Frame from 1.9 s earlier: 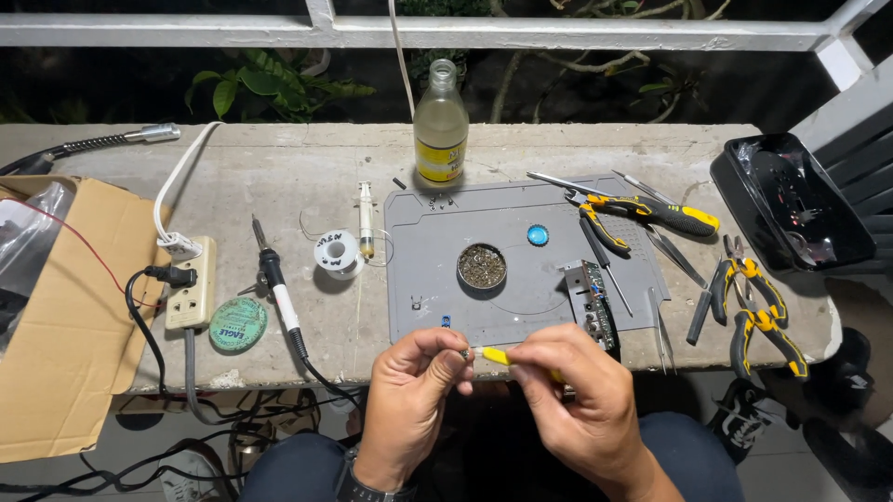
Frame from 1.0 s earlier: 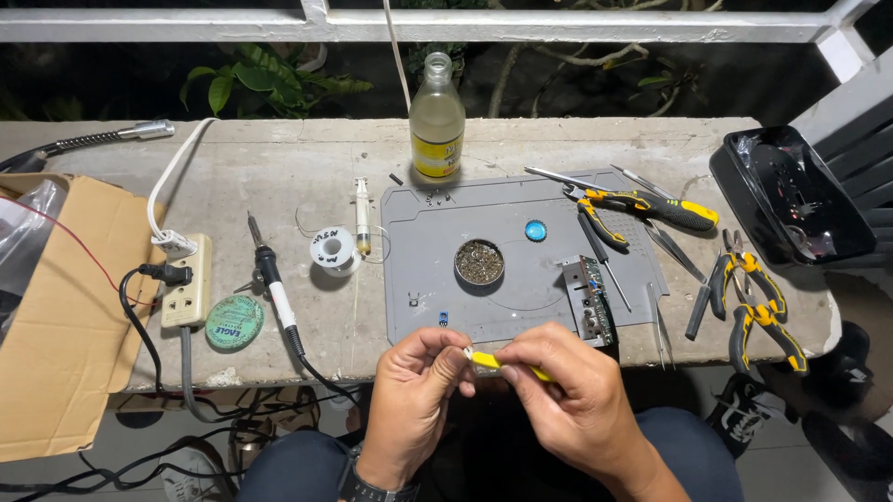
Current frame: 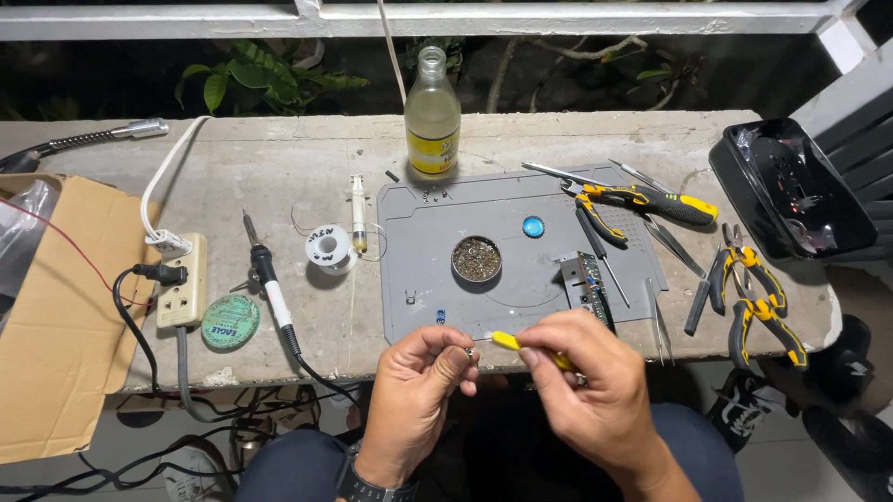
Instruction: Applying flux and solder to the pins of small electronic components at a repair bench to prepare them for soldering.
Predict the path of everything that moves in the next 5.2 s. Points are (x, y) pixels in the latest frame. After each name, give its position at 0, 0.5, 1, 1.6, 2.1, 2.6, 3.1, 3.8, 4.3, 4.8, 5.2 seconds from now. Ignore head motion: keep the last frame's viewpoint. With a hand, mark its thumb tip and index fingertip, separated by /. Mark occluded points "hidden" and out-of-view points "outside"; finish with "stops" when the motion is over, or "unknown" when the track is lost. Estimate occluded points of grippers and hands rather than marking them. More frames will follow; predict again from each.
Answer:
yellow toothbrush: (541, 353) (527, 363) (528, 359) (529, 360) (522, 361) (525, 361) stops
right hand: (521, 353)/(514, 345) (510, 361)/(503, 354) (512, 354)/(505, 348) (514, 357)/(505, 350) (504, 357)/(496, 348) (508, 356)/(499, 348) stops

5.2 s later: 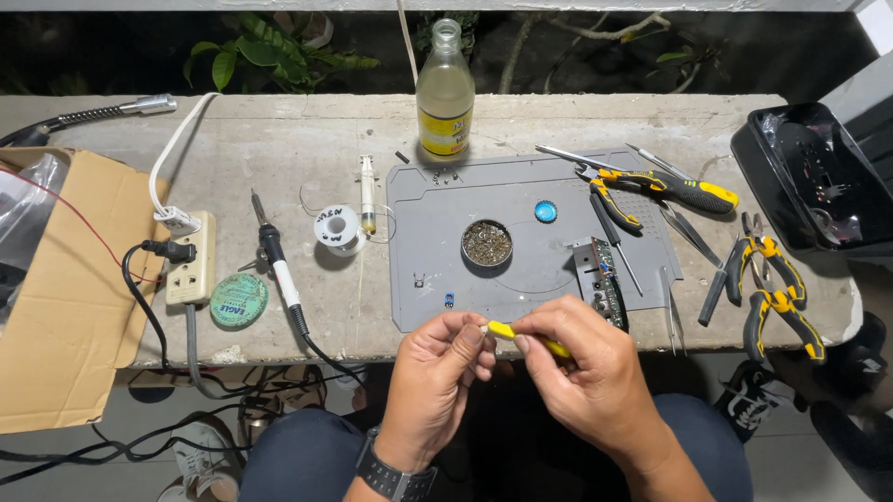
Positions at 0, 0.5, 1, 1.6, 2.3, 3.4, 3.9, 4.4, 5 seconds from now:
yellow toothbrush: (537, 342) (554, 332) (551, 337) (545, 342) (549, 337) (541, 337) stops
left hand: (478, 327)/(484, 325) (471, 322)/(482, 323) (476, 329)/(488, 323) (475, 329)/(486, 322) (475, 328)/(486, 324) (462, 316)/(482, 324) (470, 322)/(483, 322) stops
right hand: (519, 340)/(512, 334) (539, 325)/(533, 317) (535, 331)/(527, 323) (530, 336)/(521, 329) stops

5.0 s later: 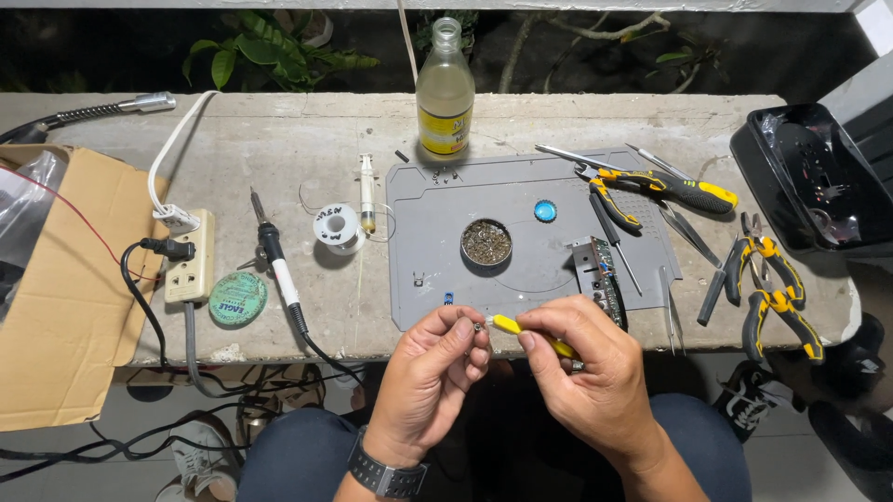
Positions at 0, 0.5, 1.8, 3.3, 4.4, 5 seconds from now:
yellow toothbrush: (541, 339) (530, 346) (530, 348) (524, 347) (524, 348) (533, 334)
right hand: (526, 333)/(521, 325) (516, 341)/(509, 333) (517, 344)/(510, 336) (509, 343)/(502, 332) (511, 343)/(503, 334) (519, 330)/(516, 321)

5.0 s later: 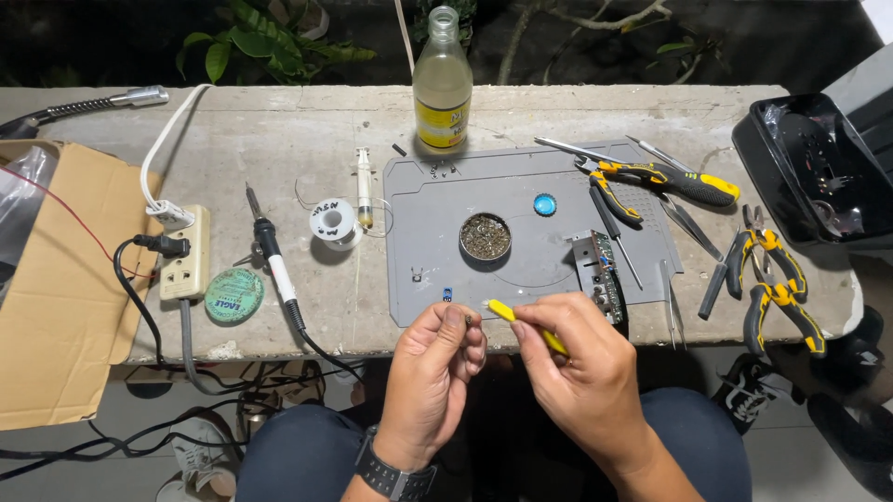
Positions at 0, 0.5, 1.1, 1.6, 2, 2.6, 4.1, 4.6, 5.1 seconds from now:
yellow toothbrush: (533, 329) (522, 335) (534, 331) (529, 340) (517, 341) (511, 347) (527, 311) (522, 311) (512, 313)
left hand: (459, 309)/(474, 324) (468, 311)/(486, 313) (467, 316)/(480, 312) (458, 312)/(472, 312) (458, 314)/(473, 313) (456, 312)/(472, 312) (450, 340)/(464, 348) unknown
right hand: (518, 325)/(515, 316) (512, 331)/(507, 325) (521, 326)/(519, 318) (513, 334)/(511, 328) (506, 337)/(502, 328) (505, 341)/(502, 336) (532, 321)/(516, 298) (522, 322)/(506, 308) (513, 322)/(500, 304)

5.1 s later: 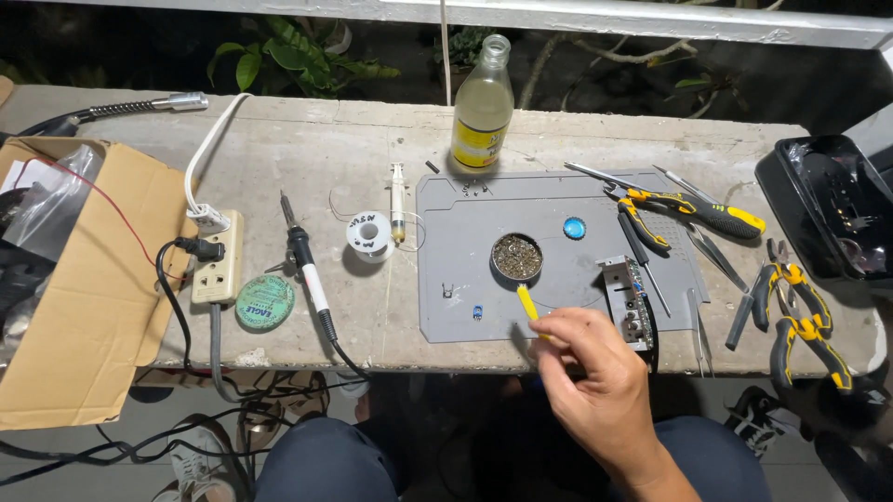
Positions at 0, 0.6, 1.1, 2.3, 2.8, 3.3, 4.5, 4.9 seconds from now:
yellow toothbrush: (544, 335) (447, 211) (444, 227) stops
tiny metal electronic component: hidden (426, 311) (452, 335) (523, 360) stops
right hand: (543, 344)/(532, 326) (441, 203)/(445, 201) (480, 313)/(473, 305) (528, 373)/(528, 357) (529, 370)/(530, 357) (527, 371)/(529, 362) stops

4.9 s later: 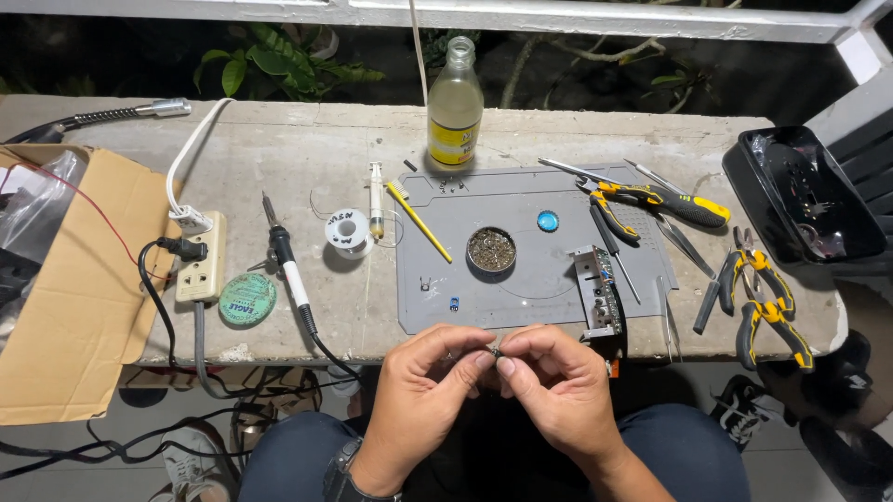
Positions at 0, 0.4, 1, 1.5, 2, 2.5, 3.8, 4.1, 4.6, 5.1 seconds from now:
right hand: (504, 364)/(505, 353) (503, 360)/(505, 352) (504, 359)/(506, 352) (502, 360)/(504, 352) (504, 358)/(502, 351) (504, 361)/(507, 350) (501, 361)/(501, 352) (500, 361)/(500, 352) (504, 349)/(502, 342) (507, 343)/(506, 341)

